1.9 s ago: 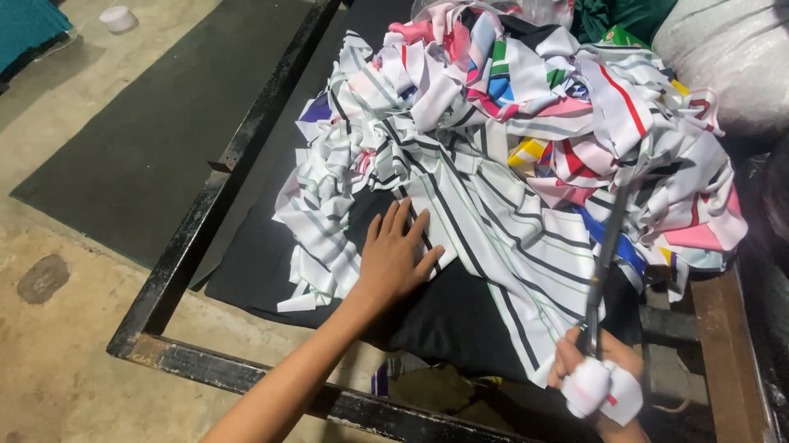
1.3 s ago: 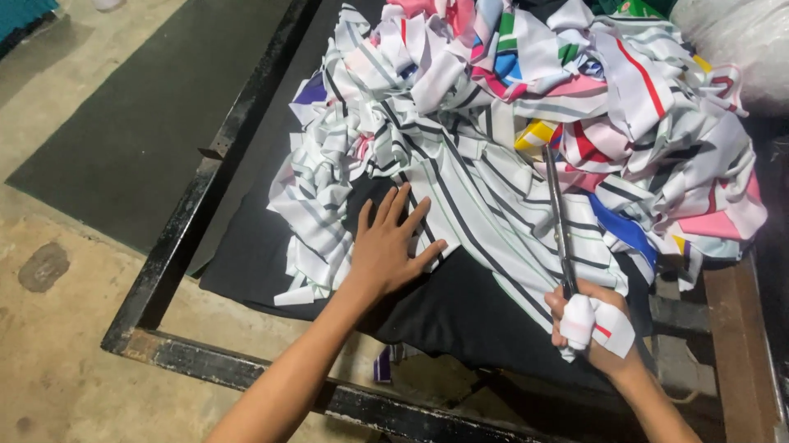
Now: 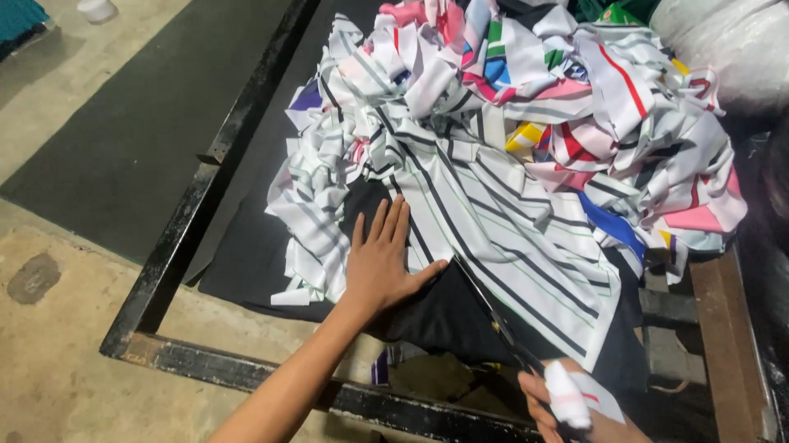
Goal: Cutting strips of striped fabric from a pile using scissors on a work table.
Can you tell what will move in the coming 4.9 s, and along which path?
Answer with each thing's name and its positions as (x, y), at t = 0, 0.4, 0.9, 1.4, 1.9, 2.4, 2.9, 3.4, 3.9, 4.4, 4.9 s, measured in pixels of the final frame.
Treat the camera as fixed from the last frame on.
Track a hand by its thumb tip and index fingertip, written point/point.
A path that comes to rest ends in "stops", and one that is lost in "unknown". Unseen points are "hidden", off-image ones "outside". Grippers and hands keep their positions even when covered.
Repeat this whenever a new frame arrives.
large black scissors with cloth-wrapped handle: (508, 337) (501, 332) (494, 326) (492, 328) (486, 319) (483, 322) (488, 313) (491, 314) (477, 311) (473, 305) (470, 300)
right hand: (538, 369)/(546, 397) (545, 367)/(517, 377) (515, 363)/(520, 390) (518, 368)/(516, 384) (499, 363)/(515, 388) (475, 366)/(525, 394) (486, 361)/(509, 358) (515, 349)/(523, 392) (473, 358)/(510, 376) (470, 354)/(514, 369) (462, 345)/(507, 368)

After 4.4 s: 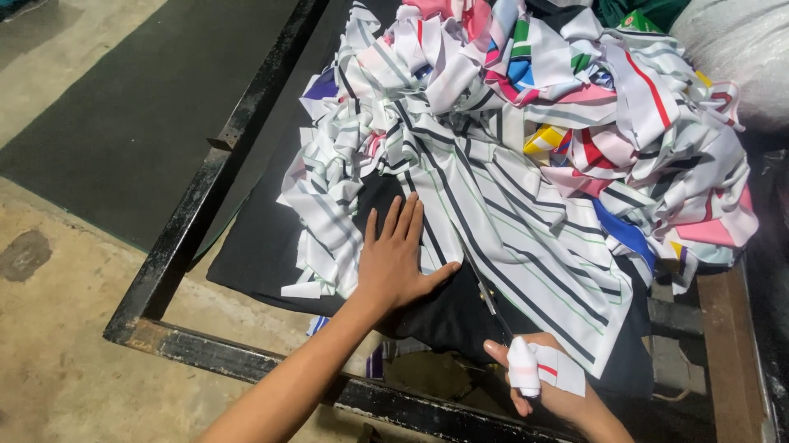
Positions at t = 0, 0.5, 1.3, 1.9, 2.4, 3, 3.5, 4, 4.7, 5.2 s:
large black scissors with cloth-wrapped handle: (489, 300) (489, 295) (484, 286) (480, 276) (475, 271) (470, 265) (466, 256) (464, 253) (463, 246) (504, 307)
right hand: (485, 348)/(529, 365) (480, 339)/(524, 364) (474, 331)/(514, 371) (470, 320)/(509, 355) (463, 310)/(502, 347) (459, 303)/(490, 336) (455, 293)/(487, 329) (453, 288)/(484, 318) (451, 283)/(480, 310) (541, 354)/(556, 375)

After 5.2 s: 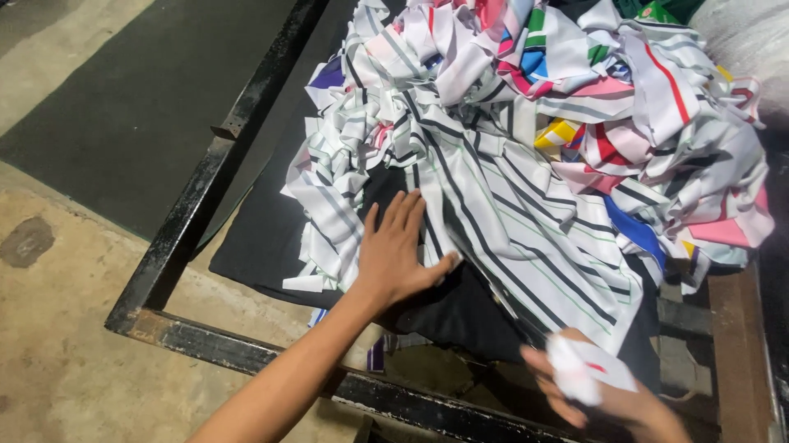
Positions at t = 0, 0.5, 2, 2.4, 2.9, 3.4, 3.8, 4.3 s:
large black scissors with cloth-wrapped handle: (508, 305) (568, 237) (528, 283) (522, 287) (514, 282) (511, 278) (506, 274) (500, 268)
left hand: (457, 253)/(424, 200) (465, 266)/(450, 230) (458, 244)/(437, 189) stops
right hand: (545, 353)/(560, 375) (565, 278)/(567, 300) (558, 322)/(575, 353) (543, 327)/(580, 354) (530, 326)/(565, 349) (526, 321)/(556, 345) (519, 320)/(559, 339) (514, 316)/(540, 335)

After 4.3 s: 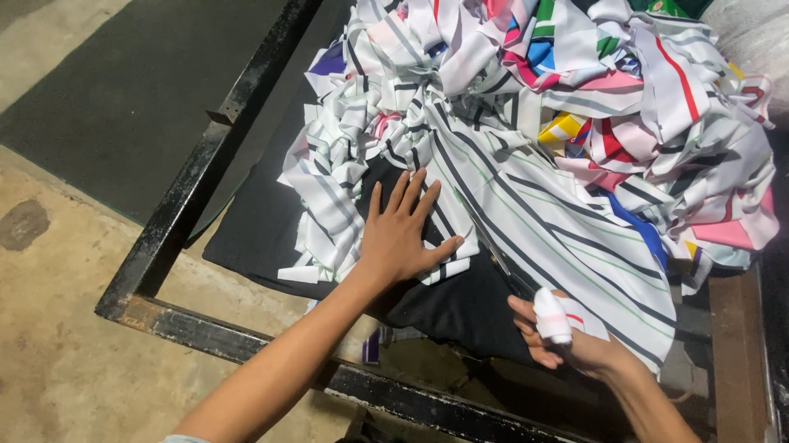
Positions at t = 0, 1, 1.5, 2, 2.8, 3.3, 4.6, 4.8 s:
large black scissors with cloth-wrapped handle: (502, 263) (487, 241) (477, 231) (502, 260) (604, 242) (563, 274) (502, 293) (499, 291)
white fabric piece with black stripes: (544, 233) (543, 232) (544, 230) (545, 233) (532, 218) (528, 217) (538, 237) (537, 237)
left hand: (460, 240)/(439, 180) (462, 243)/(437, 185) (462, 243)/(438, 185) (459, 241)/(438, 182) (449, 241)/(445, 221) (455, 240)/(440, 187) (457, 238)/(424, 178) (457, 238)/(424, 178)
right hand: (515, 312)/(540, 331) (492, 280)/(509, 307) (480, 261)/(497, 290) (542, 312)/(504, 302) (603, 302)/(596, 304) (608, 310)/(569, 342) (504, 337)/(550, 366) (497, 336)/(547, 365)

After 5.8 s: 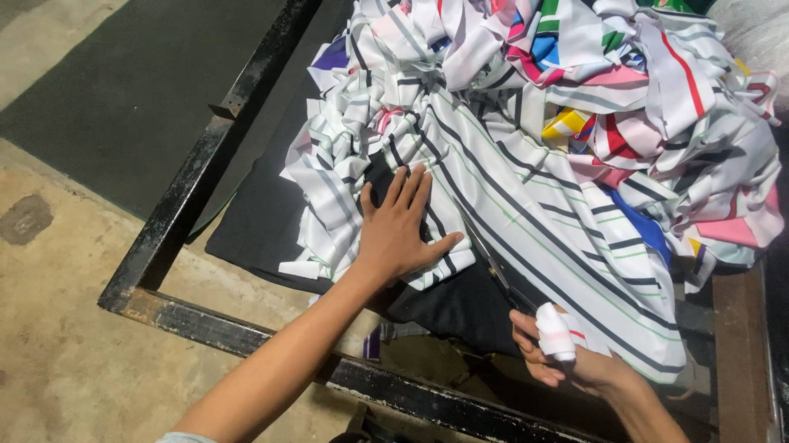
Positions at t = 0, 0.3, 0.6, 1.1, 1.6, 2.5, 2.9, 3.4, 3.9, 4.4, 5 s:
large black scissors with cloth-wrapped handle: (499, 278) (497, 270) (492, 261) (486, 257) (482, 251) (481, 238) (479, 236) (468, 232) (579, 226) (622, 213) (655, 223)
white fabric piece with black stripes: (542, 230) (542, 229) (544, 230) (542, 230) (542, 229) (542, 227) (541, 226) (541, 227) (529, 210) (523, 189) (520, 194)
left hand: (460, 234)/(428, 172) (460, 235)/(426, 171) (461, 235)/(425, 171) (460, 236)/(425, 171) (461, 238)/(423, 168) (463, 244)/(422, 174) (463, 245)/(422, 173) (462, 245)/(421, 173) (459, 261)/(438, 201) (309, 160)/(327, 134) (380, 193)/(392, 190)
right hand: (519, 337)/(525, 346) (525, 338)/(521, 316) (501, 307)/(546, 321) (487, 301)/(538, 326) (481, 293)/(530, 321) (493, 280)/(508, 306) (494, 275)/(510, 303) (475, 265)/(493, 297) (592, 274)/(583, 297) (590, 254)/(592, 268) (614, 266)/(616, 277)

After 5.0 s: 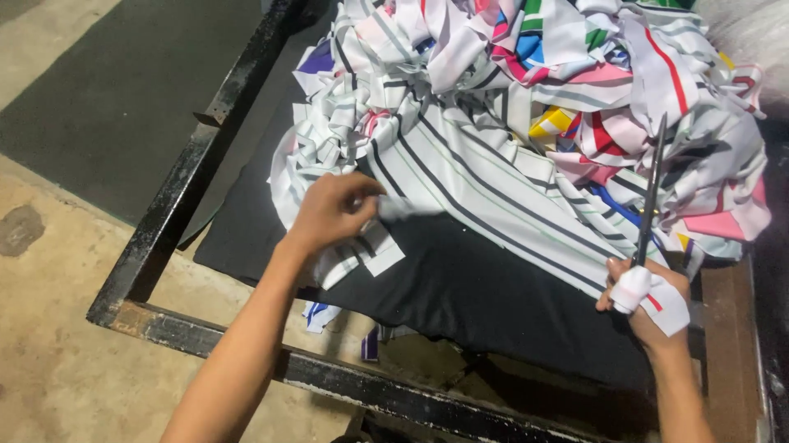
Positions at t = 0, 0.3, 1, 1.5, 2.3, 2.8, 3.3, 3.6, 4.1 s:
large black scissors with cloth-wrapped handle: (647, 221) (638, 224) (640, 270) (535, 307) (524, 278) (522, 279) (515, 274) stops
white fabric piece with black stripes: (512, 197) (511, 203) (517, 215) (531, 221) stops
left hand: (372, 199)/(384, 196) (415, 202)/(422, 193) (457, 246)/(448, 226) (442, 239)/(449, 231) (445, 246)/(457, 238) (444, 245)/(457, 238) (447, 244)/(456, 238) stops
right hand: (608, 265)/(609, 277) (601, 268)/(604, 280) (629, 324)/(640, 331) (594, 334)/(572, 382) (557, 313)/(573, 338) (559, 319)/(574, 327) (562, 328)/(543, 311) (546, 322)/(549, 325) (536, 316)/(550, 324)

